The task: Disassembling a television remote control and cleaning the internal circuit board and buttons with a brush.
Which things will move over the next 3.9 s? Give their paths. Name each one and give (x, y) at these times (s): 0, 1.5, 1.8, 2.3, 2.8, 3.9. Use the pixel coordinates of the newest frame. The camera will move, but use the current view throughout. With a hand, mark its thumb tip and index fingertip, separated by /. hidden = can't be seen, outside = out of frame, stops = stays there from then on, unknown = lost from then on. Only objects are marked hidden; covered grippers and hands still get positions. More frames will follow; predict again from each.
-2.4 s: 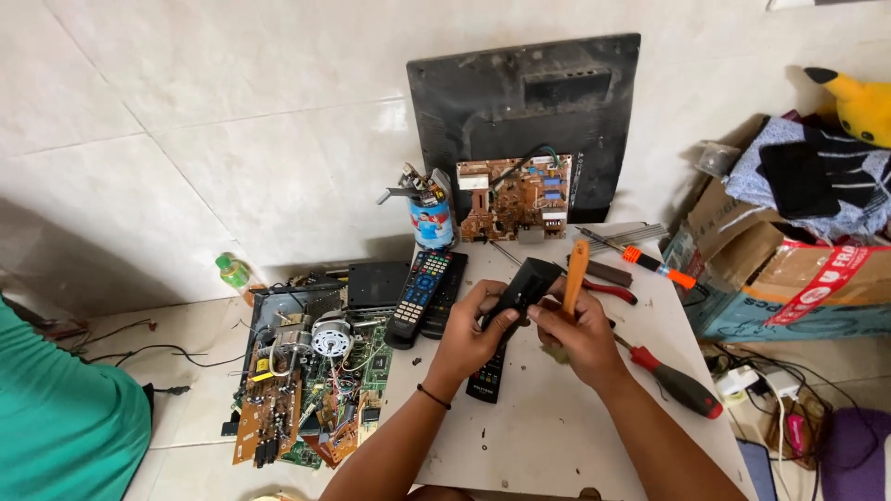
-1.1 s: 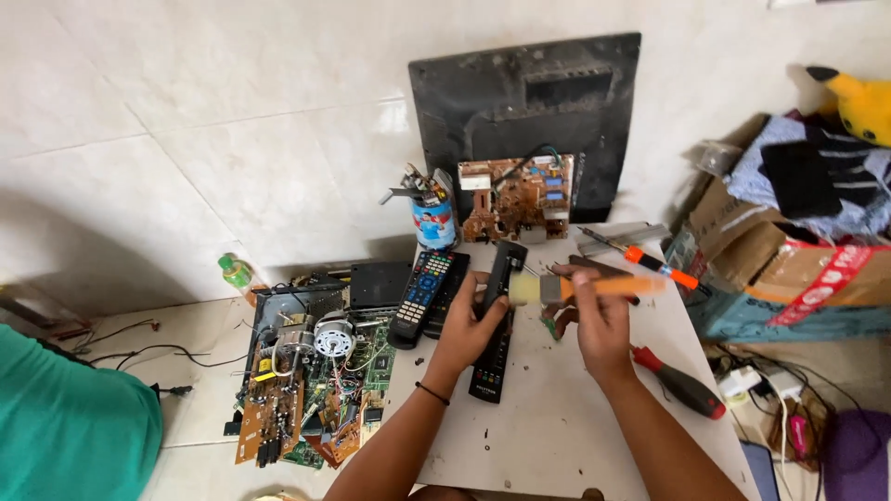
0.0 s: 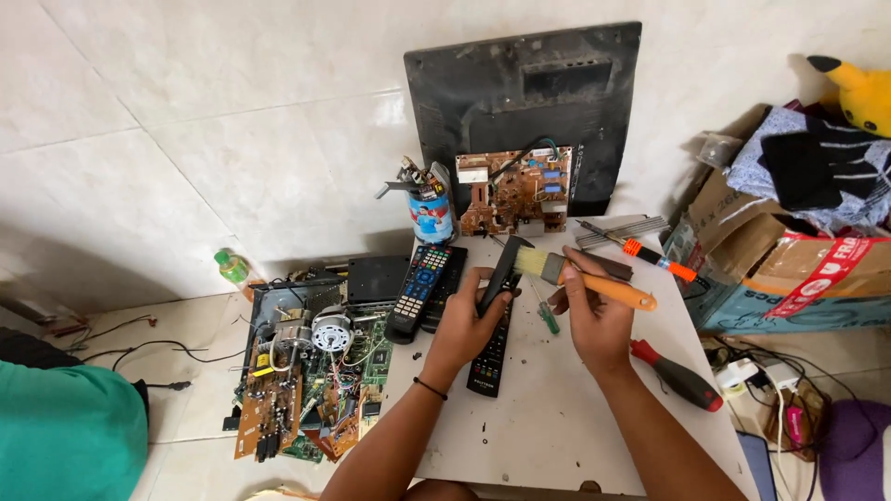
orange-handled paintbrush: (585, 280) (583, 277) (595, 275) (532, 317) (529, 337) (556, 314)
black remote back cover: (498, 276) (490, 262) (491, 267) (478, 273) (473, 280) (497, 280)
left hand: (507, 295)/(501, 278) (479, 280)/(490, 268) (502, 292)/(490, 264) (472, 279)/(475, 246) (463, 274)/(462, 244) (487, 285)/(486, 273)
right hand: (571, 272)/(565, 248) (565, 268)/(561, 281) (575, 266)/(575, 243) (505, 315)/(500, 294) (512, 346)/(503, 333) (527, 318)/(521, 306)

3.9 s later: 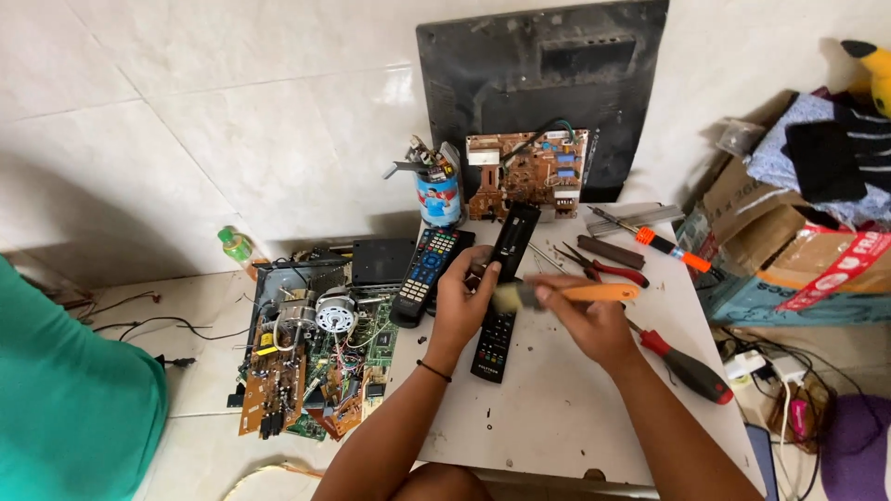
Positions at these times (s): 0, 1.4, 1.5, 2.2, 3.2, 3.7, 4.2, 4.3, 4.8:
orange-handled paintbrush: (564, 294) (579, 264) (578, 264) (594, 256) (579, 269) (580, 269) (584, 266) (583, 268) (547, 278)
black remote back cover: (507, 255) (567, 277) (567, 277) (567, 260) stops
remote front half with buttons and brown circuit board: (496, 331) (495, 322) (496, 324) (499, 309) (507, 304) (511, 307) (510, 305) (510, 306) (500, 291)
left hand: (493, 264)/(492, 252) (515, 306)/(491, 255) (516, 311)/(490, 254) (510, 286)/(504, 267) (518, 283)/(518, 266) (516, 283)/(520, 281) (519, 281)/(519, 284) (519, 281)/(520, 285) (496, 262)/(509, 262)
right hand: (534, 297)/(529, 285) (572, 277)/(585, 291) (571, 275)/(585, 287) (593, 245)/(563, 259) (560, 255)/(549, 274) (554, 260)/(548, 275) (553, 261)/(552, 271) (552, 261)/(550, 272) (514, 304)/(518, 294)

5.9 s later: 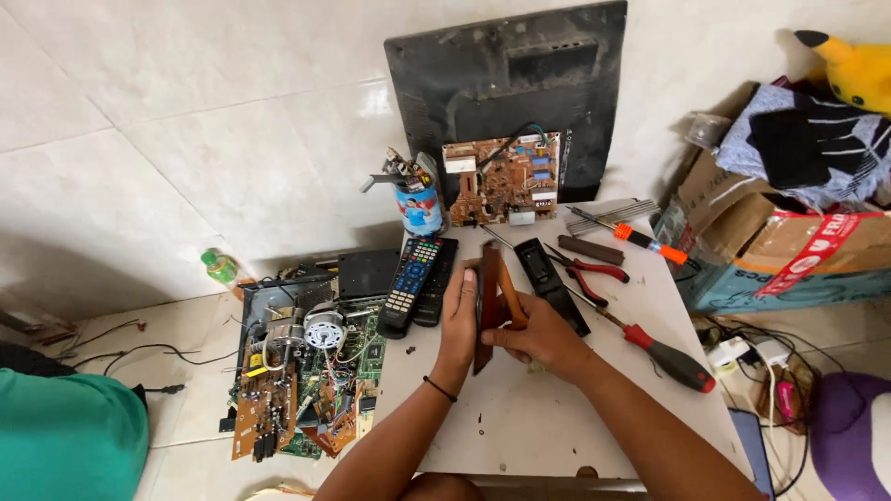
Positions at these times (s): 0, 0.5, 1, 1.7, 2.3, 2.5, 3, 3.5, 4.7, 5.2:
orange-handled paintbrush: (515, 309) (539, 292) (543, 288) (541, 288) (551, 285) (552, 280) (554, 279) (555, 282) (815, 309) (677, 287)
remote front half with buttons and brown circuit board: (486, 308) (503, 289) (503, 293) (504, 293) (509, 299) (512, 305) (513, 308) (516, 313) (721, 319) (758, 318)
left hand: (471, 270)/(487, 257) (503, 281)/(500, 272) (495, 277)/(500, 278) (497, 282)/(502, 283) (506, 287)/(510, 283) (509, 293)/(511, 294) (505, 292)/(511, 298) (509, 295)/(513, 301) (737, 316)/(743, 276) (778, 318)/(796, 293)
right hand: (479, 335)/(484, 321) (500, 319)/(517, 312) (508, 308)/(519, 306) (504, 317)/(518, 305) (517, 291)/(523, 292) (521, 281)/(527, 292) (518, 282)/(525, 284) (524, 285)/(532, 287) (774, 297)/(804, 268) (782, 293)/(799, 281)

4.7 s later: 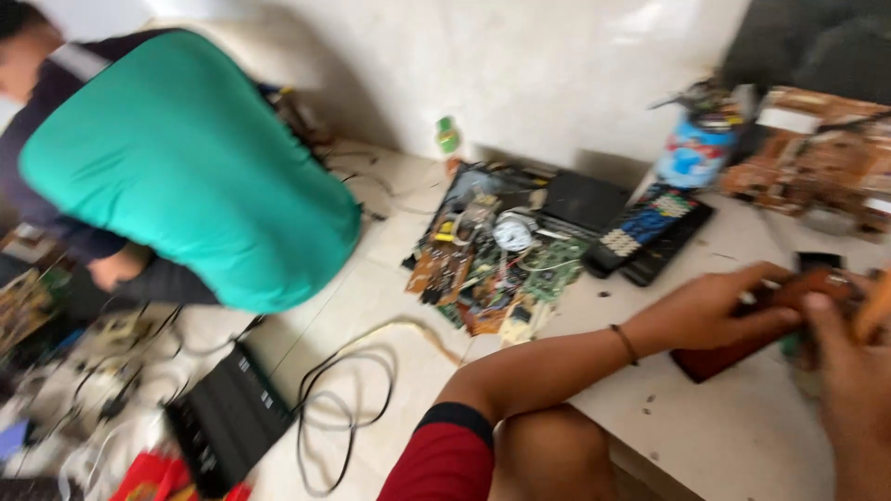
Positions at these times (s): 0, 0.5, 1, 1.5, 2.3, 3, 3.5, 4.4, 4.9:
orange-handled paintbrush: (866, 320) (714, 289) (592, 264) (592, 264) (592, 271) (591, 275) (599, 273) (567, 288) (571, 281)
remote front half with buttons and brown circuit board: (759, 326) (800, 326) (537, 278) (537, 287) (546, 290) (545, 291) (545, 309) (532, 333) (530, 332)
left hand: (779, 323)/(787, 281) (825, 328)/(846, 302) (541, 269)/(552, 239) (543, 299)/(551, 266) (541, 315)/(553, 283) (544, 300)/(552, 283) (538, 301)/(547, 304) (524, 280)/(529, 277) (525, 279)/(530, 278)
right hand: (820, 305)/(856, 276) (828, 302)/(847, 289) (548, 269)/(560, 248) (558, 268)/(566, 252) (554, 275)/(563, 263) (549, 277)/(560, 269) (560, 273)/(570, 284) (547, 294)/(543, 294) (548, 294)/(546, 285)

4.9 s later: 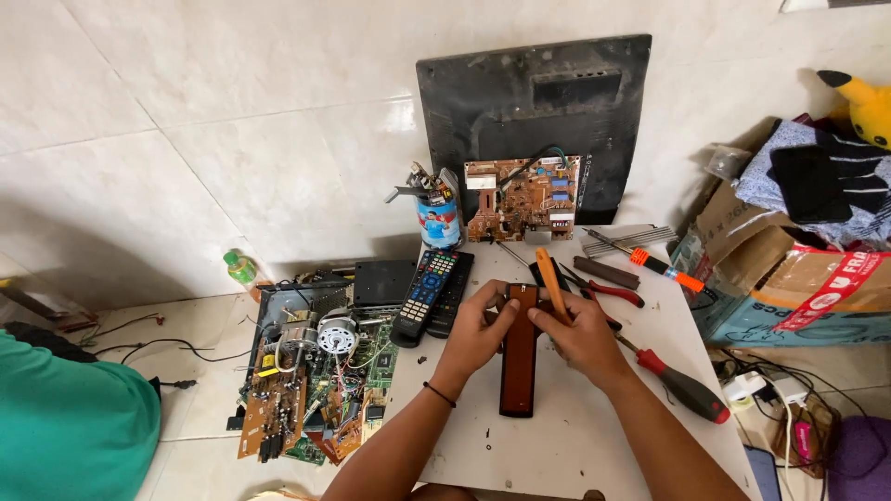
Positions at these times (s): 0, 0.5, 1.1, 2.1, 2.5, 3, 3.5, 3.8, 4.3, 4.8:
orange-handled paintbrush: (557, 299) (559, 297) (558, 299) (580, 305) (583, 310) (588, 308) (581, 295) (585, 291) (582, 297) (574, 302)
left hand: (513, 298)/(518, 297) (512, 304)/(519, 293) (507, 295)/(515, 279) (523, 307)/(526, 285) (524, 311)/(534, 300) (532, 330)/(535, 312) (523, 304)/(529, 281) (534, 317)/(540, 283) (531, 311)/(542, 285) (536, 320)/(547, 289)
right hand: (535, 312)/(533, 304) (536, 308)/(537, 302) (528, 312)/(529, 285) (541, 312)/(546, 299) (539, 318)/(547, 305) (535, 345)/(548, 326) (534, 306)/(549, 307) (542, 296)/(553, 294) (545, 301)/(551, 282) (524, 313)/(542, 287)

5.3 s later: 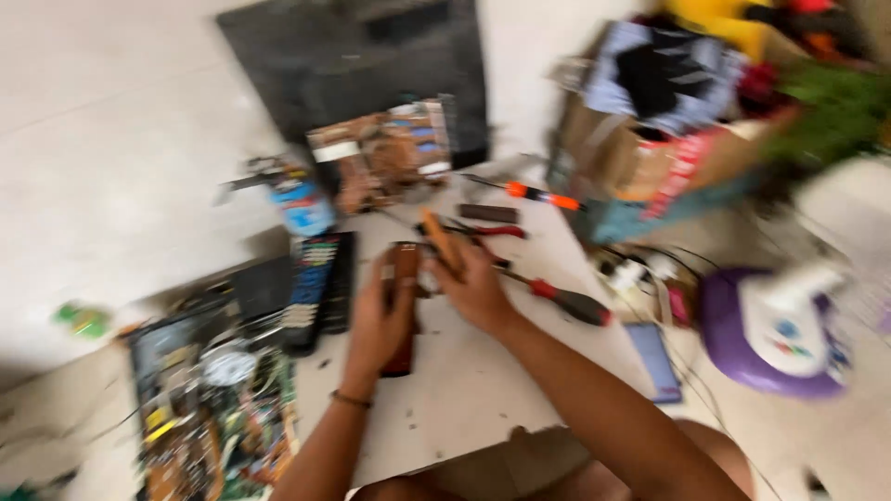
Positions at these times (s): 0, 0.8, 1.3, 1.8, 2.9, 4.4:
orange-handled paintbrush: (448, 253) (371, 269) (496, 268) (519, 279) (508, 289) (485, 328)
remote front half with buttons and brown circuit board: (400, 308) (323, 331) (431, 310) (444, 311) (445, 310) (433, 298)
left hand: (408, 284)/(397, 250) (323, 323)/(295, 277) (438, 302)/(427, 253) (458, 303)/(450, 253) (462, 304)/(454, 250) (418, 272)/(420, 239)
right hand: (430, 265)/(435, 240) (366, 277)/(352, 279) (469, 269)/(470, 242) (500, 275)/(494, 253) (482, 294)/(477, 282) (463, 342)/(452, 328)

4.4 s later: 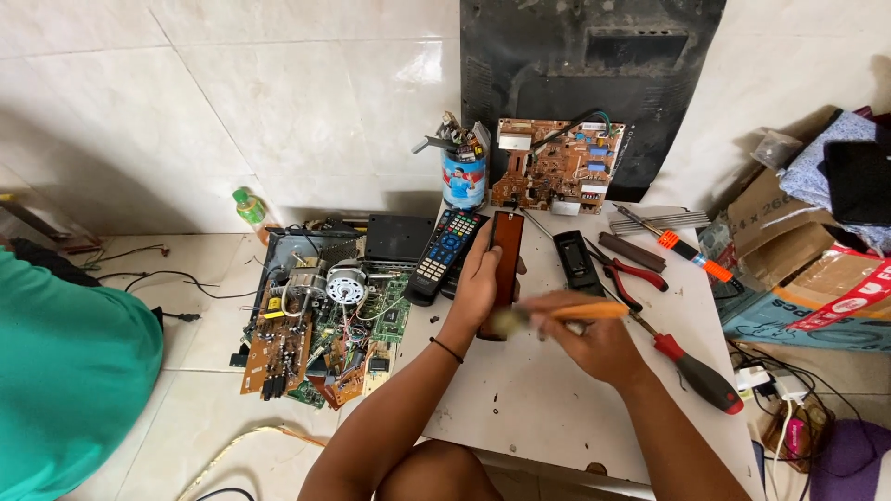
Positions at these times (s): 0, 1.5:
orange-handled paintbrush: (560, 315) (605, 275)
remote front half with buttons and brown circuit board: (500, 276) (515, 288)
left hand: (492, 247)/(499, 214) (525, 264)/(520, 228)
right hand: (533, 324)/(524, 307) (576, 273)/(581, 254)

